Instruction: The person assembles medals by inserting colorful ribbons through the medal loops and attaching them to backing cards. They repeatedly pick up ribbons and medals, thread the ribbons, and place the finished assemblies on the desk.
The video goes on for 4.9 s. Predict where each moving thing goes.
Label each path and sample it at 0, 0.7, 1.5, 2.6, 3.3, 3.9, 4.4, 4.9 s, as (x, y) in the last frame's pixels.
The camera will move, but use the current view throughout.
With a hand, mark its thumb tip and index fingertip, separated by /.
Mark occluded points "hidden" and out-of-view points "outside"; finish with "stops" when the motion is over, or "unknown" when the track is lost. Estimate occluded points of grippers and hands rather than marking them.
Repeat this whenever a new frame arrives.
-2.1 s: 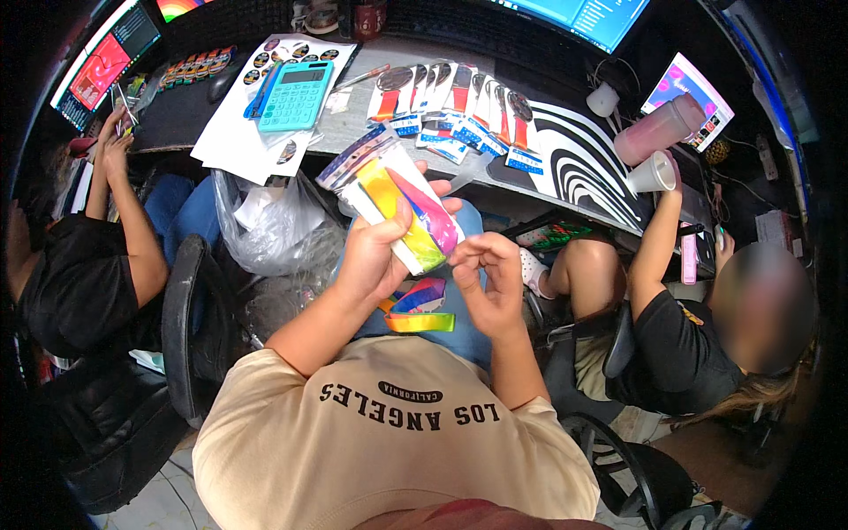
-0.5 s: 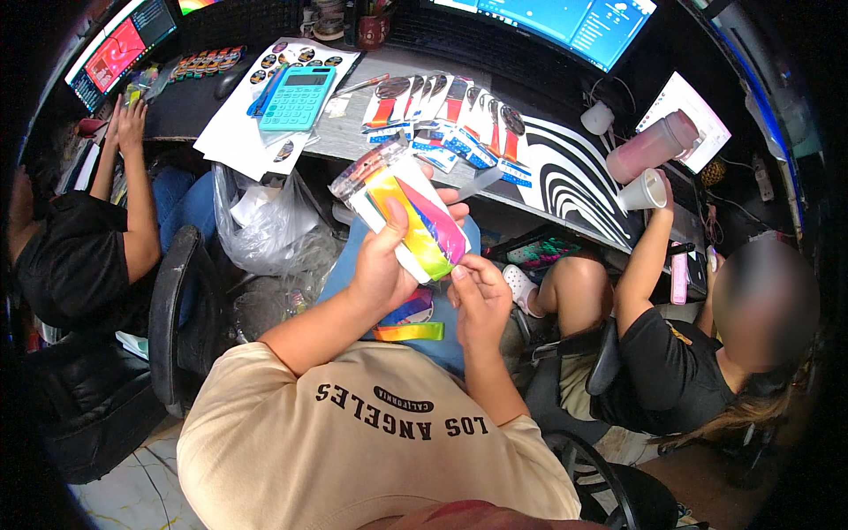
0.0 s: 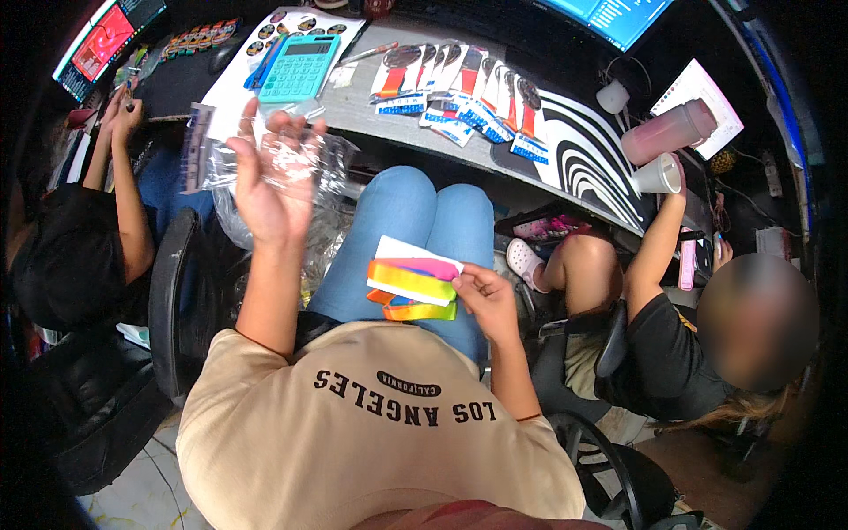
clear plastic sleeve with blue header: (245, 155) (368, 188) hidden hidden hidden hidden hidden hidden
white backing card: (415, 269) (440, 230) hidden hidden hidden hidden hidden hidden
clear plastic sleeve with blue header: hidden hidden hidden (458, 170) (437, 177) (441, 180) (420, 159) (267, 112)
white backing card: hidden hidden hidden (464, 190) (446, 194) (447, 194) (433, 173) (421, 265)
medal with rainbow ribbon: hidden hidden hidden (460, 179) (446, 190) (440, 190) (425, 171) (415, 267)
left hand: (222, 146)/(256, 102) (403, 257)/(402, 179) (259, 174)/(252, 180) (463, 170)/(483, 164) (435, 167)/(461, 156) (434, 160)/(459, 153) (433, 149)/(448, 127) (259, 104)/(284, 73)
right hand: (454, 279)/(453, 264) (482, 255)/(484, 251) (518, 213)/(533, 193) (529, 182)/(537, 166) (494, 215)/(498, 217) (482, 245)/(489, 246) (474, 218)/(501, 203) (462, 266)/(462, 253)

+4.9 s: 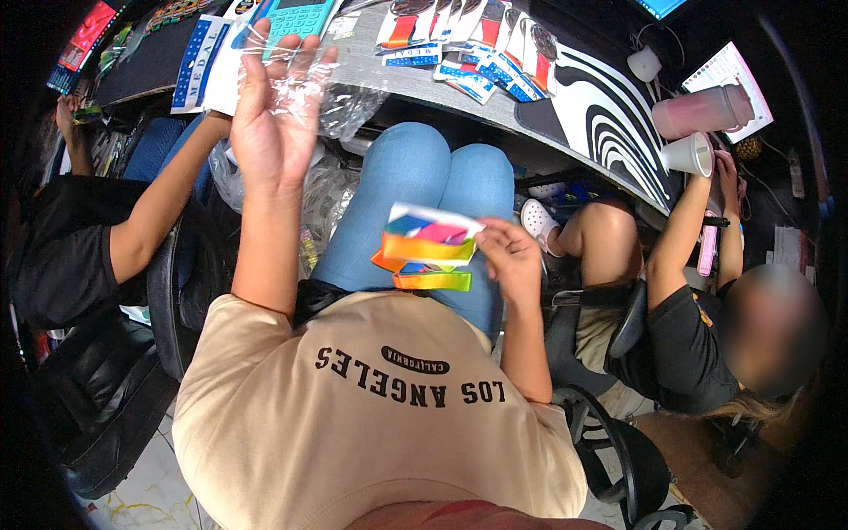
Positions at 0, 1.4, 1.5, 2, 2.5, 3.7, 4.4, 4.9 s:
clear plastic sleeve with blue header: (252, 73) (218, 140) hidden hidden hidden hidden hidden hidden
medal with rainbow ribbon: (428, 240) (417, 250) (417, 250) (417, 250) (437, 249) (433, 254) (435, 249) (418, 270)
medal with pink and orange rainbow ribbon: hidden (441, 247) (441, 247) (495, 262) (441, 246) (473, 313) (505, 289) (505, 289)
left hand: (241, 64)/(271, 27) (243, 128)/(234, 143) (268, 140)/(247, 145) (400, 265)/(414, 227) (402, 286)/(412, 280) (409, 270)/(418, 256) (426, 247)/(433, 243) (404, 275)/(418, 268)
right hand: (478, 235)/(478, 219) (488, 221)/(496, 200) (457, 239)/(461, 215) (505, 259)/(507, 248) (452, 262)/(458, 238) (485, 291)/(484, 279) (445, 309)/(435, 290) (444, 303)/(432, 291)

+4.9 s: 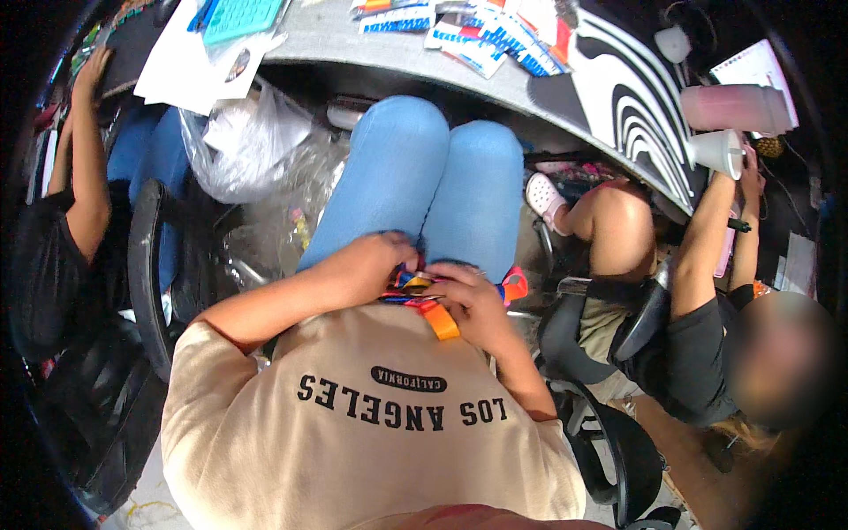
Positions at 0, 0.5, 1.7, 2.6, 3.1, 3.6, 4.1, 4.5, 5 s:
packaged medal with red ribbon: (562, 38) (566, 26) (642, 84) stops
packaged medal with red ribbon: hidden (535, 20) (602, 45) (597, 27) stops
packaged medal with red ribbon: hidden outside outside outside outside (507, 3) outside (521, 0) (521, 0)
left hand: (397, 271)/(411, 263) (448, 161)/(456, 148) (450, 179)/(468, 166) stops
right hand: (440, 301)/(427, 288) (558, 50)/(563, 21) (554, 36)/(571, 26) (506, 21)/(500, 4) outside (506, 44)/(501, 4) (461, 63)/(476, 8) (411, 56)/(435, 9) (390, 50)/(418, 6)

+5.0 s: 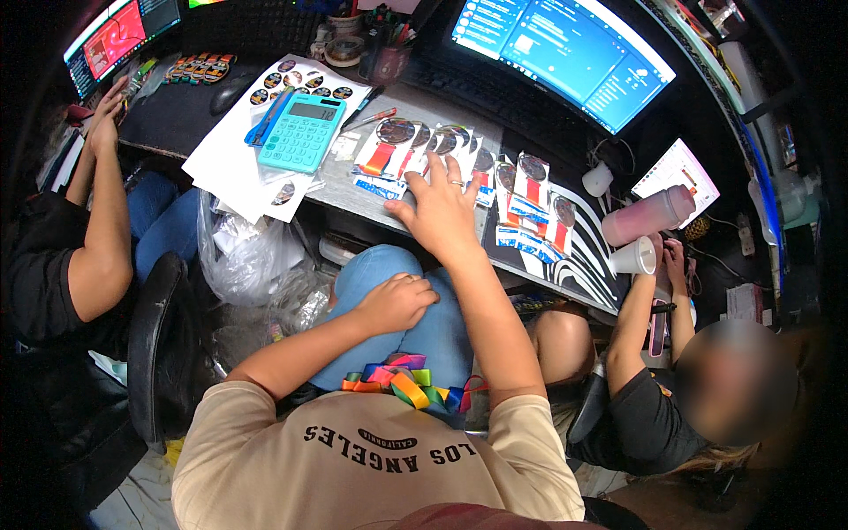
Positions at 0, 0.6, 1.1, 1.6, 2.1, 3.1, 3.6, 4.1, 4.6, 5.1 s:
packaged medal with red ribbon: (560, 227) (560, 227) (566, 234) (585, 220) (557, 199) (580, 221) (582, 229) stops
left hand: (424, 307)/(433, 300) (416, 267)/(423, 250) (520, 237)/(528, 193) (527, 200)/(530, 193) (529, 205)/(534, 198) (515, 200)/(533, 190) (504, 200)/(531, 183) (491, 227)/(506, 209) (479, 224)/(503, 202) (485, 234)/(514, 218)
right hand: (390, 209)/(412, 176) (469, 207)/(495, 184) (535, 238)/(556, 226) (576, 237)/(585, 229) (548, 203)/(559, 195) (557, 249)/(571, 209) (527, 228)/(541, 206) (551, 219)/(551, 214) (525, 243)/(532, 228) (510, 235)/(525, 221)

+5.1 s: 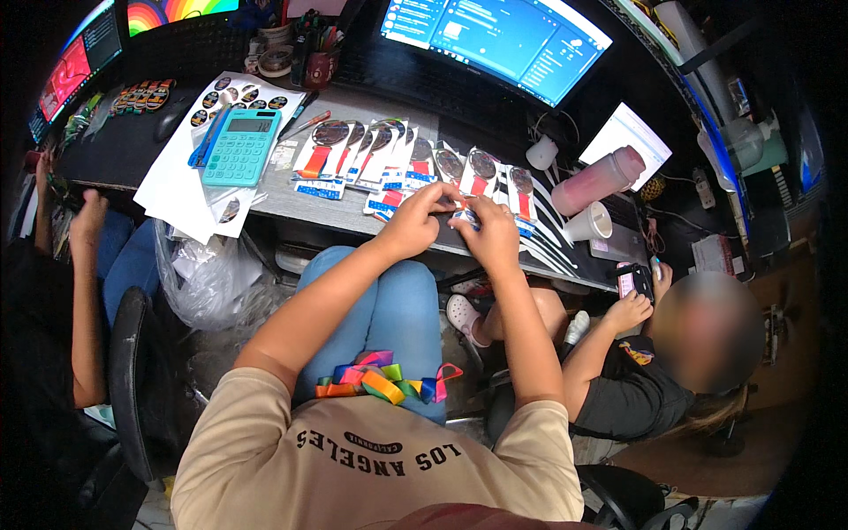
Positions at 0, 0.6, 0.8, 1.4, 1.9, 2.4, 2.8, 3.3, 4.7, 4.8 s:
packaged medal with red ribbon: (480, 179) (506, 198) stops
packaged medal with red ribbon: (450, 179) (451, 157) (470, 165) stops
packaged silver medal with red ribbon: (388, 203) (398, 205) (397, 205) (424, 205) (423, 211) (408, 220) (400, 236) (399, 237) (411, 241) (411, 241)
left hand: (431, 222)/(458, 201) (390, 230)/(392, 198) (377, 222)/(381, 199) (417, 223)/(424, 218) (412, 229)/(412, 221) (411, 247)/(402, 233) (388, 260)/(373, 246) (383, 261)/(365, 241) (388, 271)/(391, 264) (388, 271)/(391, 264)
right hand: (458, 219)/(471, 203) (443, 194)/(426, 175) (427, 192)/(427, 176) (431, 219)/(439, 186) (431, 202)/(442, 185) (435, 186)/(448, 180) (435, 186)/(447, 179) (435, 187)/(447, 179) (443, 189)/(453, 182) (443, 189)/(453, 183)

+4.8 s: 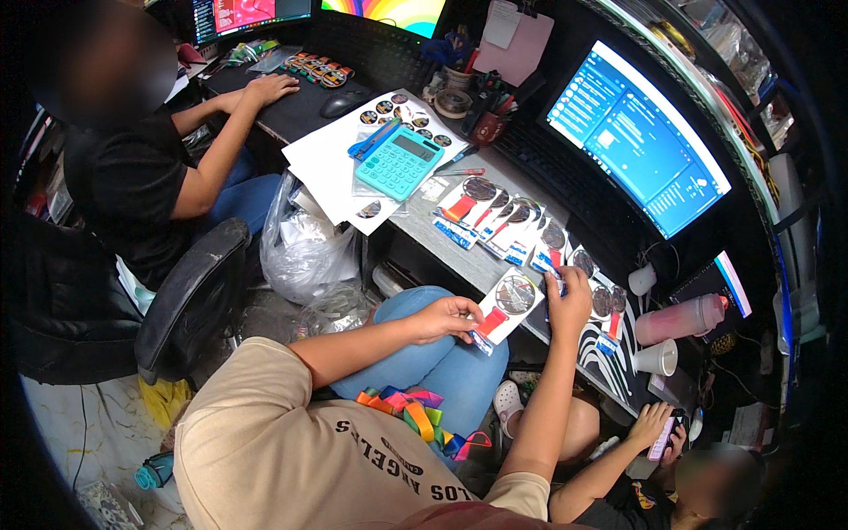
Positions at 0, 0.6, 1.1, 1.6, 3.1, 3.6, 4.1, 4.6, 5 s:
packaged medal with red ribbon: (550, 249) (550, 245) (550, 245) (550, 245) (572, 266) (538, 236) stops
packaged silver medal with red ribbon: (505, 309) (505, 305) (504, 307) (503, 310) (430, 378) (431, 291) (570, 282) (547, 276) (534, 273)
blue utility knife: (374, 138) (374, 138) (374, 138) (374, 138) (374, 138) (374, 138) (374, 138) (388, 128) (406, 136)
left hand: (475, 325)/(480, 321) (476, 320)/(482, 316) (477, 320)/(483, 317) (473, 324)/(475, 318) (373, 365)/(387, 373) (383, 324)/(405, 321) (395, 155)/(359, 112) (404, 164)/(365, 111) (405, 166)/(366, 95)
right hand: (551, 275)/(561, 273) (552, 272)/(561, 265) (552, 272)/(561, 266) (553, 272)/(562, 266) (578, 271)/(590, 262) (486, 308)/(520, 293) (557, 280)/(561, 266) (527, 272)/(533, 262) (521, 270)/(527, 256)

